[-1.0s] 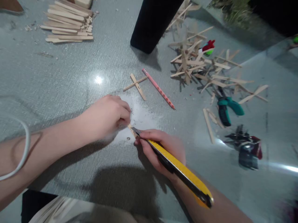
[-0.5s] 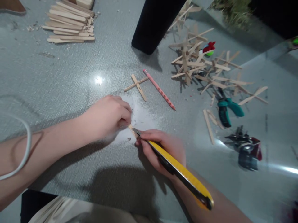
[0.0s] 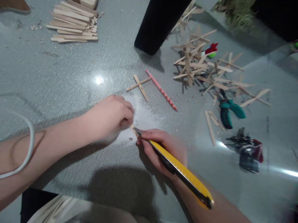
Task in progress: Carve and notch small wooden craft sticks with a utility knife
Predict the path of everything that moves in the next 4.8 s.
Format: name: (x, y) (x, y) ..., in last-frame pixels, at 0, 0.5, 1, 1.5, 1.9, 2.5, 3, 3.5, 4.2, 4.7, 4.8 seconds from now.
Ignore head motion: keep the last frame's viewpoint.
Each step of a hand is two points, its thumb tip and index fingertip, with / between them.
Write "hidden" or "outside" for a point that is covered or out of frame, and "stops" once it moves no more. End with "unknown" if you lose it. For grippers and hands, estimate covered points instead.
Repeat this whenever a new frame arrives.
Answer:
yellow and black utility knife: (176, 166) (177, 166) (200, 152) (196, 157) (192, 161) (159, 139) (192, 127) stops
notched wooden craft stick: (134, 129) (133, 129) (136, 132) (146, 126) (147, 112) (111, 82) hidden hidden (154, 125) (150, 125) (149, 126)
cross-shaped wooden stick propeller: (140, 85) (140, 85) (140, 85) (140, 85) (140, 85) (140, 85) (140, 85) (130, 80) (149, 112) (168, 124) (167, 126)
left hand: (126, 121)/(127, 129) (127, 120)/(128, 129) (132, 120)/(129, 121) (135, 123)/(137, 126) (138, 117)/(139, 117) (118, 83)/(117, 83) (128, 88)/(125, 78) (118, 77)/(113, 68) (144, 110)/(139, 105) (145, 120)/(145, 112) (145, 122)/(146, 114)
right hand: (142, 142)/(139, 140) (143, 142)/(142, 140) (169, 129)/(163, 127) unknown

